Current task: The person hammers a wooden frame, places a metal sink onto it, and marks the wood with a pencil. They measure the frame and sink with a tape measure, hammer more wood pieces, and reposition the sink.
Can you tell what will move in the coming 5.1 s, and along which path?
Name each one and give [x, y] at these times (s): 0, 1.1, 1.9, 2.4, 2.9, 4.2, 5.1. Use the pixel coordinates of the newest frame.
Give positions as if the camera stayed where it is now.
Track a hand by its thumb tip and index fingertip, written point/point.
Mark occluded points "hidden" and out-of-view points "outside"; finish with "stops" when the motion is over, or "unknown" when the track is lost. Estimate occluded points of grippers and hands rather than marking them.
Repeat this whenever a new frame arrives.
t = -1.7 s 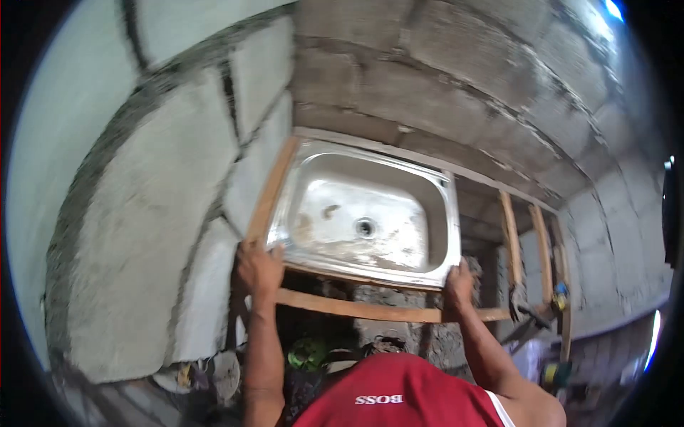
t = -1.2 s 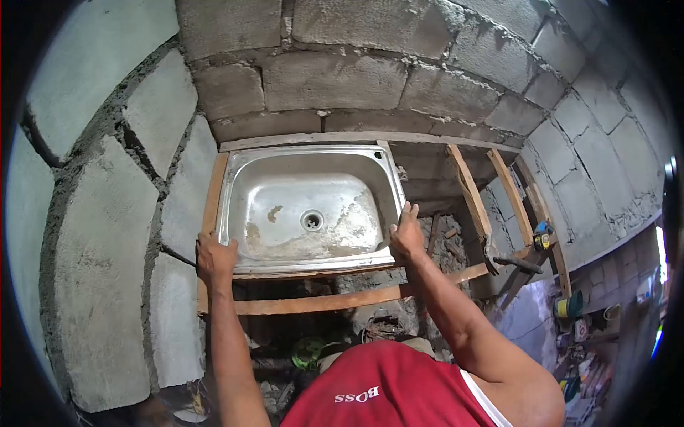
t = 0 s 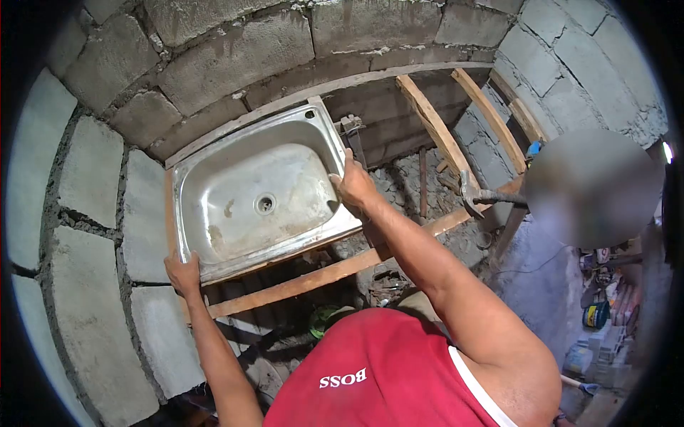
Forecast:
yellow and black tape measure: hidden [534, 151] [358, 303] [309, 307] [327, 327] [262, 391] [242, 390]
yellow pencil: hidden [354, 409] [341, 326] [335, 284] hidden [387, 225] [383, 227]
left hand: [192, 254]/[178, 252] [385, 389]/[374, 384] [377, 335]/[351, 296] [297, 340]/[307, 300] [323, 356]/[318, 320] [269, 395]/[251, 387] [251, 392]/[232, 388]
right hand: [333, 178]/[353, 150] [531, 153]/[535, 135] [394, 294]/[361, 282] [345, 323]/[337, 305] [356, 292]/[357, 293] [379, 224]/[377, 202] [378, 222]/[373, 209]

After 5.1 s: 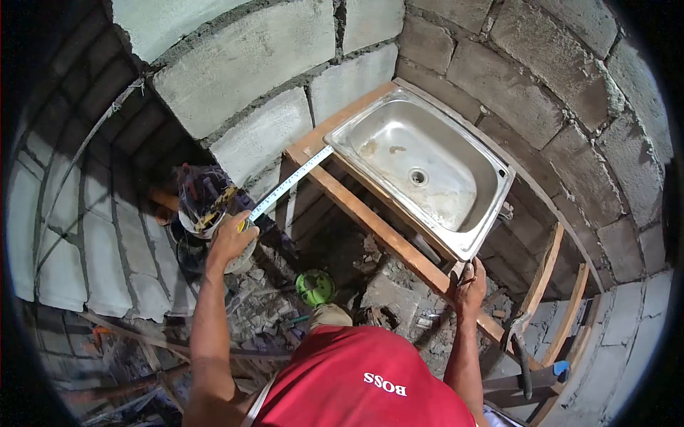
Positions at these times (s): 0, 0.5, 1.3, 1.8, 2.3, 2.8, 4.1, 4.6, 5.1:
yellow pencil: [467, 273] [468, 271] [469, 270] [472, 268] [473, 269] [473, 269] [387, 175] [375, 169] [374, 169]
left hand: [255, 231]/[247, 212] [255, 227]/[246, 209] [257, 229]/[247, 210] [256, 226]/[246, 208] [255, 225]/[248, 208] [247, 222]/[239, 208] [245, 232]/[239, 216] [245, 232]/[242, 216] [249, 219]/[244, 203]
right hand: [470, 267]/[476, 257] [468, 267]/[474, 258] [471, 264]/[474, 258] [472, 262]/[474, 256] [472, 262]/[474, 257] [472, 262]/[474, 257] [382, 178]/[387, 172] [368, 171]/[375, 172] [368, 172]/[374, 167]

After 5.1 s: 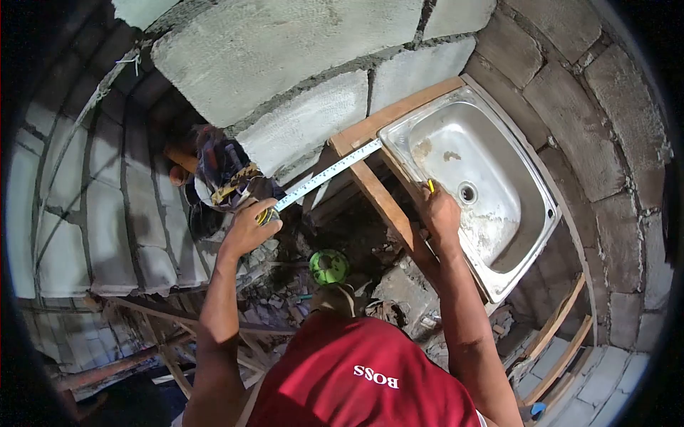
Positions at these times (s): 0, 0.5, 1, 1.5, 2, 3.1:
yellow and black tape measure: [266, 216] [269, 212] [267, 210] [287, 234] [395, 254] [372, 404]
yellow pencil: [432, 187] [432, 187] [431, 187] [541, 264] [504, 345] hidden
left hand: [278, 225]/[273, 202] [281, 220]/[275, 198] [277, 218]/[273, 198] [292, 236]/[293, 219] [400, 265]/[399, 246] [378, 406]/[378, 391]
right hand: [426, 190]/[431, 183] [425, 190]/[432, 181] [426, 190]/[433, 183] [549, 252]/[527, 252] [507, 334]/[506, 328] [490, 271]/[487, 266]

